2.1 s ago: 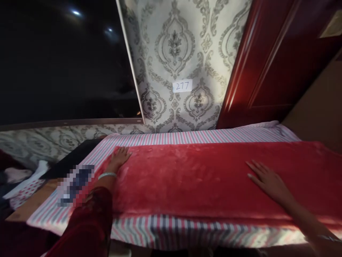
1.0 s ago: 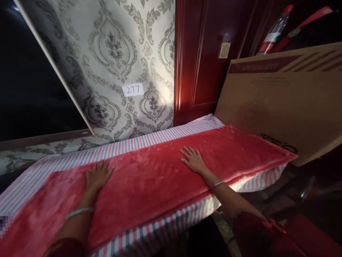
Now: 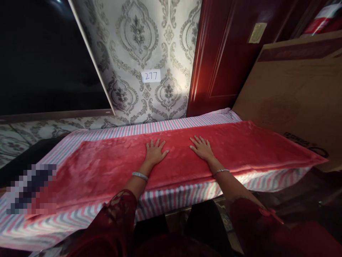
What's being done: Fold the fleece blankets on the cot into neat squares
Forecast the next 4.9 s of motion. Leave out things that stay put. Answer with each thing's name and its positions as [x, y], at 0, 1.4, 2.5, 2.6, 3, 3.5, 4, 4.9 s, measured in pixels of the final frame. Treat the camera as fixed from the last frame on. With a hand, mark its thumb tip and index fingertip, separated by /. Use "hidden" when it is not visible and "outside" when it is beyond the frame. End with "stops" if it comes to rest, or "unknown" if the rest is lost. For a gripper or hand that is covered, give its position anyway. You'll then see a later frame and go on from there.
left hand: [168, 150]/[164, 141] [166, 149]/[163, 141] [184, 143]/[182, 135] [183, 144]/[181, 135] [182, 145]/[180, 136] [183, 145]/[180, 137] [182, 146]/[179, 137] [185, 142]/[181, 134]

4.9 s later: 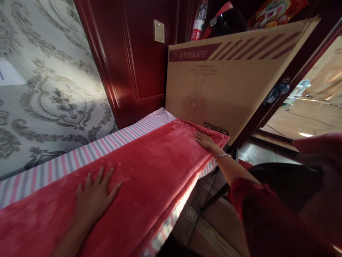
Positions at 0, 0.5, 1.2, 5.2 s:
red fleece blanket: [110, 193] [110, 193] [110, 193] [120, 204]
left hand: [116, 183]/[110, 170] [119, 183]/[112, 169] [123, 238]/[122, 209] unknown
right hand: [194, 138]/[192, 134] [181, 153]/[181, 145] [176, 153]/[177, 146] [133, 224]/[128, 201]

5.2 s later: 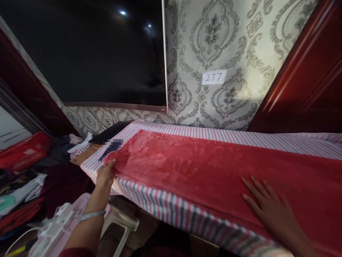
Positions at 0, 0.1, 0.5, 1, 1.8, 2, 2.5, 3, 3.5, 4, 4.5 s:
red fleece blanket: [235, 175] [235, 177] [268, 185] [282, 189] [281, 187] [285, 188] [282, 188] [282, 188] [256, 184] [245, 181] [208, 153]
left hand: [116, 160]/[113, 159] [117, 156]/[113, 157] [183, 140]/[185, 137] [213, 192]/[218, 184] [221, 198]/[227, 191] [222, 198]/[232, 192] [202, 169]/[207, 161] [186, 169]/[186, 157] [172, 158]/[166, 153] [172, 165]/[181, 158] [140, 134]/[143, 130]
right hand: [244, 196]/[242, 180] [244, 195]/[241, 179] [242, 191]/[240, 177] [241, 174]/[237, 164] [223, 154]/[221, 144] [221, 153]/[221, 144] [217, 155]/[221, 142] [209, 167]/[211, 154] [215, 148]/[210, 135] [216, 149]/[213, 146] [191, 116]/[190, 111]

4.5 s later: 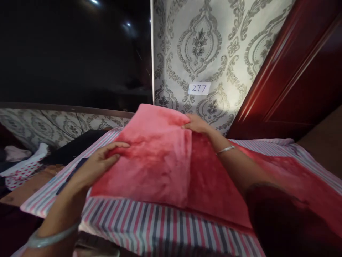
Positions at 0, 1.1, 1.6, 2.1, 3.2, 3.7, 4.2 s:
red fleece blanket: [206, 171] [178, 171] [178, 171] [178, 171] [182, 172] [184, 163] [187, 165]
left hand: [125, 155]/[129, 149] [174, 157]/[171, 149] [173, 154]/[171, 147] [182, 148]/[178, 143] [187, 150]/[183, 143] [190, 147]/[186, 141] [191, 146]/[187, 141]
right hand: [181, 128]/[180, 122] [206, 172]/[203, 162] [248, 172]/[247, 164] [286, 164]/[287, 156] [273, 152]/[275, 153] [325, 195]/[328, 194] outside

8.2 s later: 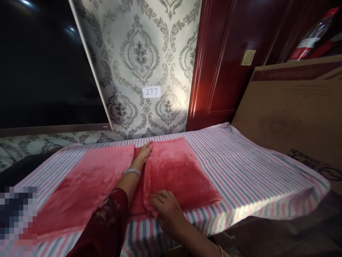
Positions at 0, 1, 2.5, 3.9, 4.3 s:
left hand: [154, 148]/[152, 141] [156, 153]/[154, 144] [149, 146]/[149, 145] [172, 183]/[167, 164] [172, 179]/[167, 163]
right hand: [152, 210]/[147, 205] [167, 192]/[163, 176] [172, 147]/[174, 143] [173, 147]/[174, 144] [178, 156]/[177, 150]

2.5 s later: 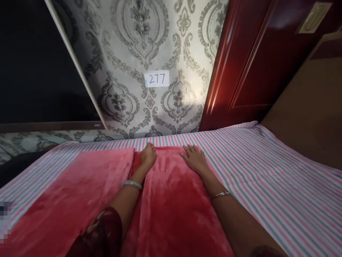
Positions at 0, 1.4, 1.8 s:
red fleece blanket: [131, 200] [128, 211] [128, 211]
left hand: [153, 149]/[153, 147] [181, 209]/[175, 179] [181, 205]/[175, 177]
right hand: [182, 153]/[183, 147] [182, 153]/[184, 147] [190, 169]/[188, 158]

